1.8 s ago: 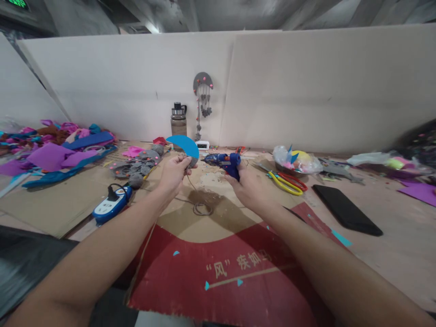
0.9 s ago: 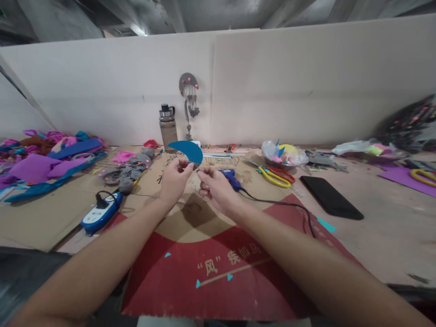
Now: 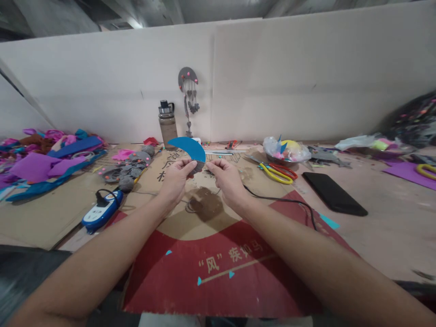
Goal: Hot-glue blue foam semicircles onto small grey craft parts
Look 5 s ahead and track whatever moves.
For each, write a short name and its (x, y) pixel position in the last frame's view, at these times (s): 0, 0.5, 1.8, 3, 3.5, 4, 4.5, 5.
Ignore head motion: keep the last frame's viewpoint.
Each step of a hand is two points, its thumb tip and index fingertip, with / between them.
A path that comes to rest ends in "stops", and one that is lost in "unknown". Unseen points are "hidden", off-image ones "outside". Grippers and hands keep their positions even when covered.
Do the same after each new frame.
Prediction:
blue and grey foam crescent with string: (191, 149) (195, 153) (211, 155) (214, 155) (217, 156) (221, 156) (222, 156) (218, 158)
left hand: (198, 161)/(197, 164) (201, 163)/(198, 168) (202, 167)/(198, 169) (202, 167)/(201, 167) (201, 163)/(195, 165) (184, 158)/(185, 166) (201, 165)/(197, 172) (192, 166)/(192, 174)
right hand: (207, 162)/(210, 167) (206, 164)/(212, 168) (205, 168)/(206, 171) (211, 164)/(212, 167) (212, 163)/(213, 168) (217, 161)/(218, 169) (217, 162)/(218, 169) (214, 165)/(216, 171)

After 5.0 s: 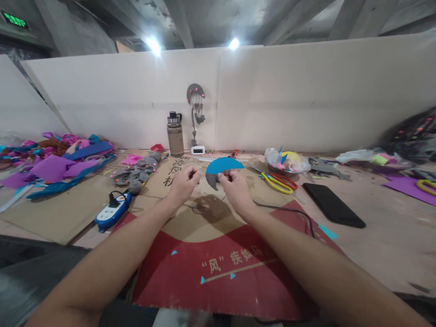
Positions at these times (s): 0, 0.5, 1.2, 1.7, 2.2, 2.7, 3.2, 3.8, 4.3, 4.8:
blue and grey foam crescent with string: (223, 166) (236, 159) (234, 159) (232, 160) (231, 158) (230, 161) (224, 161) (221, 163) (207, 167) (201, 163)
left hand: (198, 173)/(198, 180) (189, 168)/(185, 172) (192, 175)/(191, 177) (186, 169)/(184, 175) (186, 170)/(185, 173) (187, 171)/(187, 173) (207, 174)/(207, 175) (215, 178)/(208, 175) (213, 175)/(207, 178) (209, 175)/(206, 177)
right hand: (219, 172)/(220, 178) (231, 163)/(231, 170) (229, 165)/(230, 172) (229, 165)/(228, 172) (227, 166)/(227, 172) (226, 166)/(226, 173) (221, 167)/(222, 174) (216, 171)/(217, 176) (211, 176)/(208, 176) (215, 175)/(215, 178)

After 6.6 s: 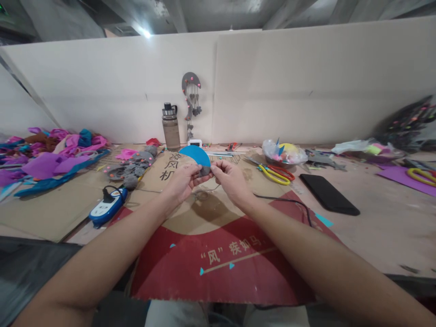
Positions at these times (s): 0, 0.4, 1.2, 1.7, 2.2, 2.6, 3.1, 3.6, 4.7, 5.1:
blue and grey foam crescent with string: (198, 155) (198, 154) (198, 155) (206, 160) (215, 154) (214, 156) (210, 151) (197, 147) (183, 153) (189, 154)
blue hot glue gun: (222, 171) (222, 171) (222, 171) (222, 171) (222, 171) (222, 171) (222, 171) (222, 171) (219, 172) (234, 148)
left hand: (203, 166)/(203, 168) (203, 167)/(200, 166) (202, 166)/(204, 165) (209, 169)/(209, 172) (208, 167)/(207, 169) (205, 166)/(203, 166) (200, 163)/(199, 163) (187, 157)/(187, 158) (177, 161)/(176, 161) (181, 161)/(179, 162)
right hand: (210, 166)/(212, 170) (213, 164)/(213, 169) (210, 166)/(211, 170) (212, 166)/(211, 170) (210, 168)/(208, 170) (212, 167)/(211, 170) (211, 169)/(212, 172) (229, 161)/(228, 164) (222, 181)/(224, 179) (230, 165)/(231, 157)

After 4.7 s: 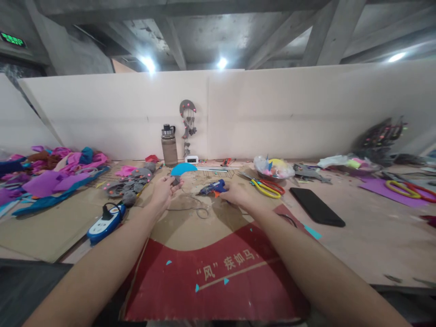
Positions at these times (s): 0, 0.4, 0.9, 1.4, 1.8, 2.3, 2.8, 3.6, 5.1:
blue and grey foam crescent with string: (182, 170) (187, 171) (189, 172) stops
blue hot glue gun: (215, 188) (226, 167) (211, 174) (208, 176) stops
left hand: (176, 177)/(176, 177) (180, 177)/(178, 179) (185, 178)/(185, 179) (188, 179)/(187, 180) (188, 178)/(187, 180) (187, 178)/(186, 179) stops
right hand: (219, 196)/(221, 195) (225, 181)/(226, 174) (210, 186)/(207, 177) stops

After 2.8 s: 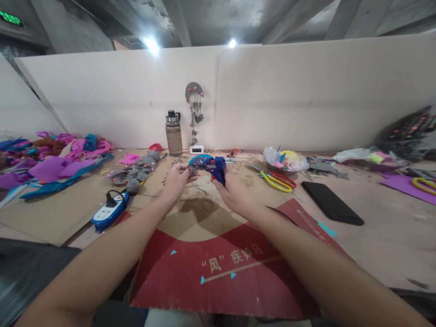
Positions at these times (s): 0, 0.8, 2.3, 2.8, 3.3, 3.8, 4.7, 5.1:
blue and grey foam crescent with string: (198, 160) (194, 158) (197, 159) (191, 153) (197, 151) (219, 144) (222, 156) (222, 155)
blue hot glue gun: (214, 166) (216, 165) (214, 167) (217, 163) (225, 179) (227, 177) (233, 174) (233, 174)
left hand: (193, 167)/(192, 169) (189, 163)/(187, 165) (191, 164)/(188, 168) (184, 160)/(183, 162) (189, 159)/(188, 161) (208, 152)/(204, 154) (211, 163)/(207, 166) (211, 165)/(209, 166)
right hand: (215, 178)/(213, 167) (217, 177)/(215, 166) (214, 178)/(212, 167) (218, 175)/(216, 165) (229, 176)/(232, 178) (211, 164)/(212, 163) (221, 162)/(220, 166) (221, 163)/(221, 166)

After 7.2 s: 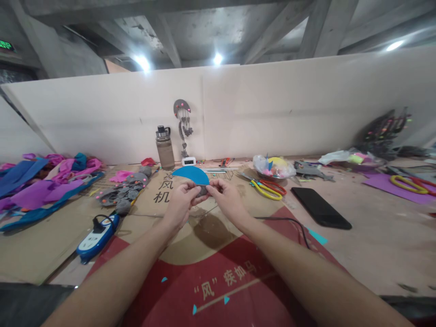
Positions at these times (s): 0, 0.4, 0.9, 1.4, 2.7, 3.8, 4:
blue and grey foam crescent with string: (193, 176) (188, 174) (164, 168) (158, 167) (152, 162) (160, 164) (161, 165)
left hand: (203, 186)/(196, 187) (196, 182)/(194, 185) (174, 173)/(172, 175) (169, 173)/(167, 174) (161, 168)/(160, 169) (170, 170)/(169, 172) (171, 171)/(171, 173)
right hand: (208, 185)/(207, 189) (205, 189)/(206, 186) (197, 202)/(197, 209) (198, 203)/(197, 208) (240, 235)/(243, 234) (205, 209)/(205, 216) (195, 290)/(199, 302)

